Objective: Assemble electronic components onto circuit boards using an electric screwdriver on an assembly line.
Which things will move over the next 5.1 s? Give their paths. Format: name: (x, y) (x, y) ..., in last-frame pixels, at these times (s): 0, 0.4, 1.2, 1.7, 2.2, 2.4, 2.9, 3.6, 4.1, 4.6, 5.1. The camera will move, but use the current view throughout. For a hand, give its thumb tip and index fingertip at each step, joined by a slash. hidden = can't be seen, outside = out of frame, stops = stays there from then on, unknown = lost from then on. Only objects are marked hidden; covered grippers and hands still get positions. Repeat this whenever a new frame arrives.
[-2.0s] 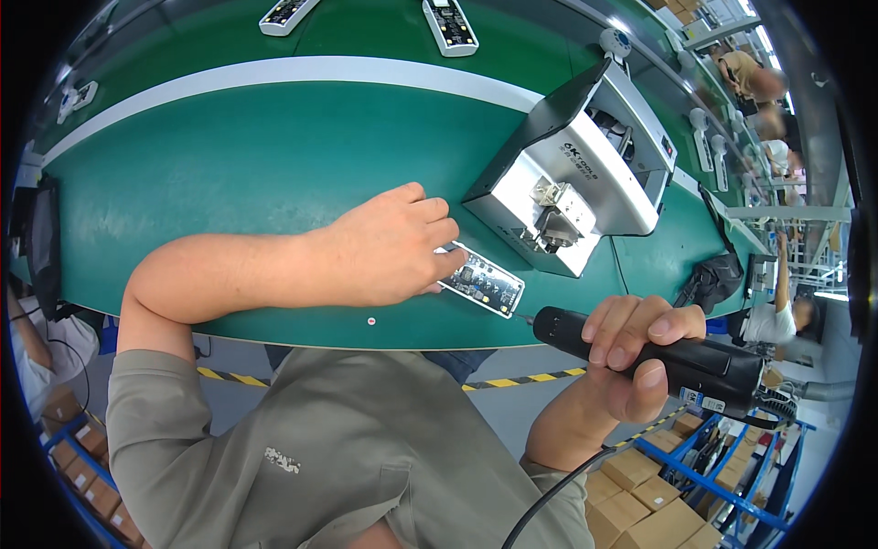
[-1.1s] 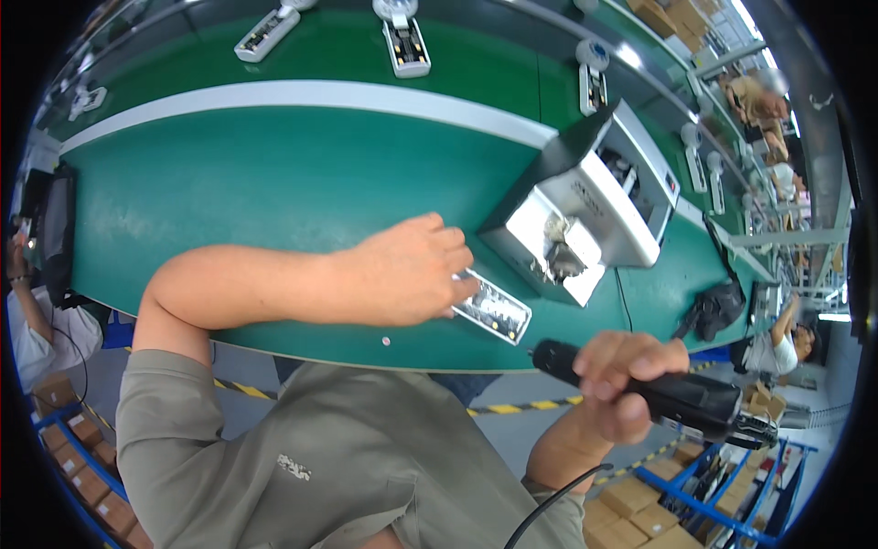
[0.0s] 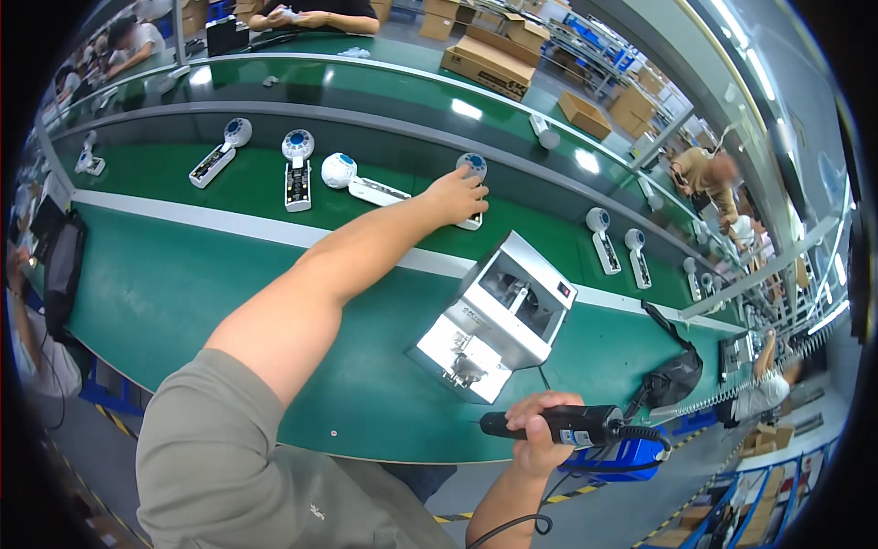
black electric screwdriver: (556, 425) (566, 429) (532, 406) (488, 389) (551, 409) (548, 395) (538, 416) (544, 409) (549, 403) (490, 417) (465, 416)
white handheld device with exposed circuit board: (471, 196) (409, 274) (408, 401) (408, 402) (407, 401) (407, 400) (409, 399) (409, 398) (406, 401) (406, 398) (401, 396)
left hand: (473, 197)/(487, 186) (409, 263)/(433, 218) (394, 406)/(398, 390) stops
right hand: (533, 416)/(549, 400) (559, 435)/(568, 403) (525, 411)/(544, 376) (479, 393)/(481, 359) (566, 414)/(583, 374) (555, 399)/(575, 363) (540, 422)/(544, 387) unknown

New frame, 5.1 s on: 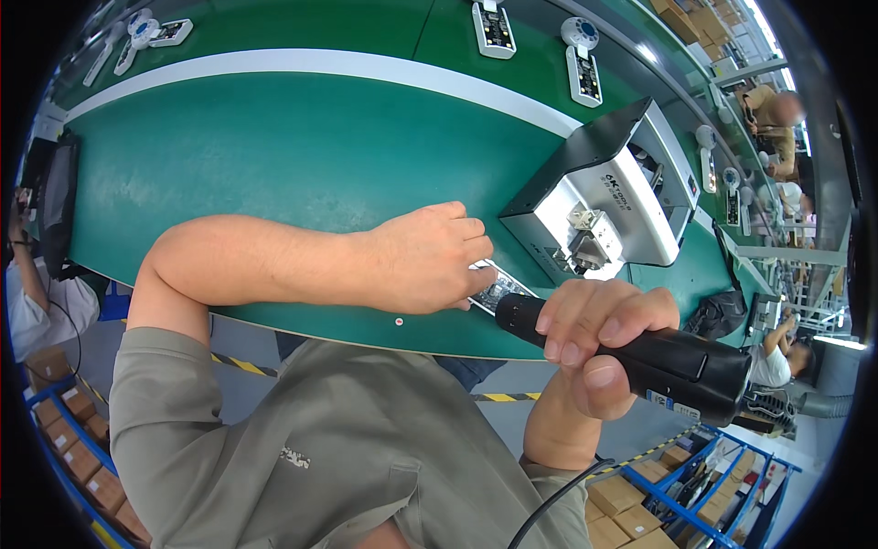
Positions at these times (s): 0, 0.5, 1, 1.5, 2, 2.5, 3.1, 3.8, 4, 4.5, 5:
black electric screwdriver: (627, 354) (708, 352) (687, 367) (652, 381) (663, 392) (656, 383) (648, 371) (660, 346) stops
white handheld device with exposed circuit board: (494, 288) (497, 293) (501, 295) (499, 294) hidden hidden (499, 293) (427, 120) (437, 19) (378, 4) (378, 4)
white handheld device with exposed circuit board: (707, 158) (707, 158) (707, 158) (707, 158) (707, 158) (707, 158) (707, 158) (707, 158) (707, 158) (644, 69) (518, 182)
right hand: (597, 379)/(620, 329) (735, 366)/(748, 325) (691, 387)/(710, 340) (655, 394)/(669, 352) (664, 409)/(683, 367) unknown

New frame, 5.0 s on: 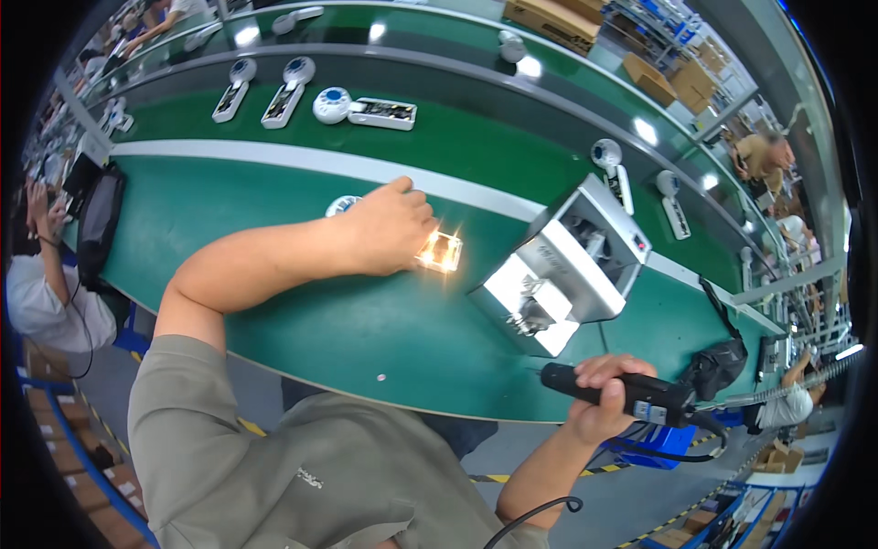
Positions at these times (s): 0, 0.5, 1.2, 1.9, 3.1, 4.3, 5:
black electric screwdriver: (617, 393) (616, 385) (650, 394) (628, 344) (601, 355) (630, 354) (607, 386)
white handheld device with exposed circuit board: (418, 243) (376, 245) (386, 265) (434, 321) (463, 337) (467, 333) (465, 329)
left hand: (408, 238)/(415, 214) (382, 258)/(409, 236) (380, 270)/(406, 256) (419, 322)/(435, 313) (432, 342)/(451, 327) (443, 343)/(461, 323) (438, 342)/(458, 319)
right hand: (616, 379)/(630, 360) (616, 368)/(629, 350) (662, 377)/(679, 353) (620, 339)/(638, 308) (596, 354)/(605, 328) (648, 362)/(672, 312) (608, 395)/(631, 357)

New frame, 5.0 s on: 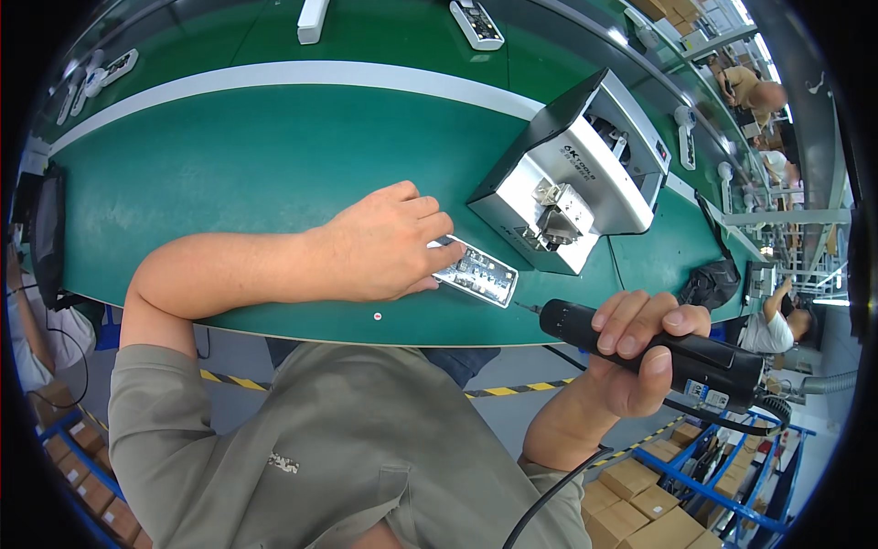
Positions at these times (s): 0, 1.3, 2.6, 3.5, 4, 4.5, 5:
black electric screwdriver: (654, 351) (639, 341) (684, 309) (619, 273) (700, 320) (679, 329) (614, 337)
right hand: (656, 363)/(682, 318) (644, 352)/(664, 310) (679, 307)/(705, 267) (603, 275)/(618, 234) (710, 317)/(727, 284) (691, 338)/(708, 292) (608, 357)/(638, 297)

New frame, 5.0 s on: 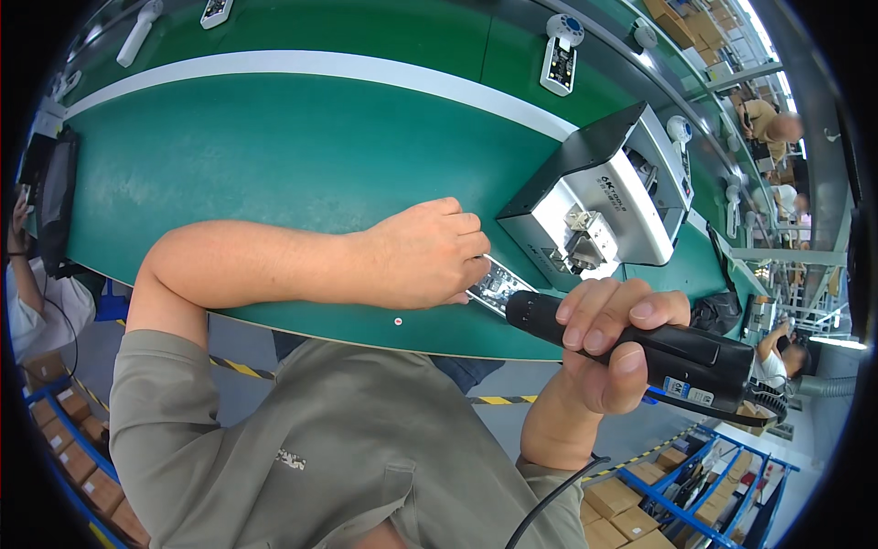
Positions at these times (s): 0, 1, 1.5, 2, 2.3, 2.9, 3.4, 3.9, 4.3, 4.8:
black electric screwdriver: (634, 346) (644, 338) (692, 359) (689, 290) (710, 270) (710, 270) (710, 270) (679, 273) (678, 279) (684, 280)
white handheld device with exposed circuit board: (495, 285) (491, 286) (484, 282) (470, 258) outside (630, 105) (552, 56) stops
right hand: (624, 365)/(653, 315) (576, 353)/(609, 314) (664, 330)/(682, 311) (611, 291)/(645, 271) (585, 277)/(621, 260) (583, 276)/(619, 262) (583, 270)/(616, 258) (591, 256)/(617, 244) (579, 257)/(607, 246) (655, 255)/(670, 233)

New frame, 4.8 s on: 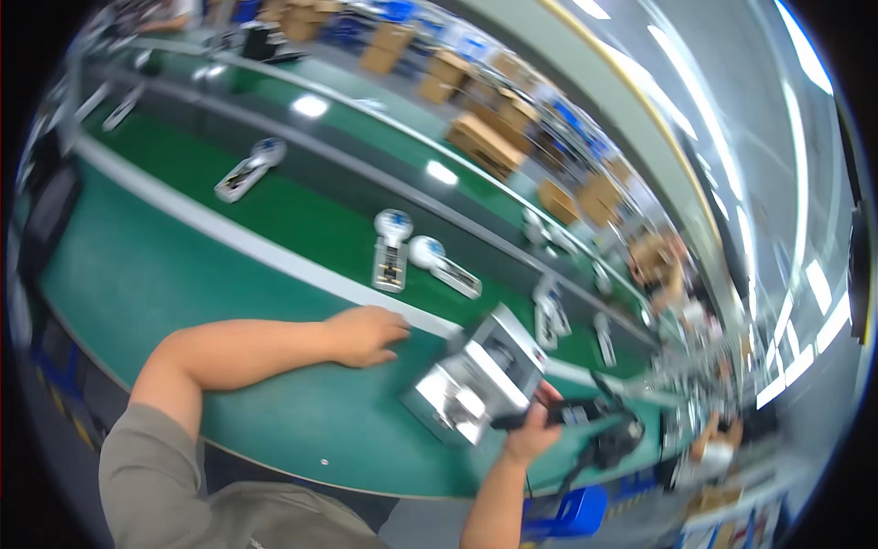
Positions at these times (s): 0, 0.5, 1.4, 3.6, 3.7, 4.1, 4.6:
black electric screwdriver: (551, 414) hidden hidden (625, 400) (626, 399) (620, 399) (625, 393)
left hand: (389, 356)/(404, 334) (414, 366)/(423, 345) (455, 372)/(467, 351) (509, 382)/(516, 366) unknown
right hand: (534, 407)/(545, 387) (564, 383)/(564, 368) (582, 389)/(578, 389) (602, 397)/(603, 394) (603, 397)/(604, 394) (599, 393)/(600, 390) (611, 398)/(612, 388)

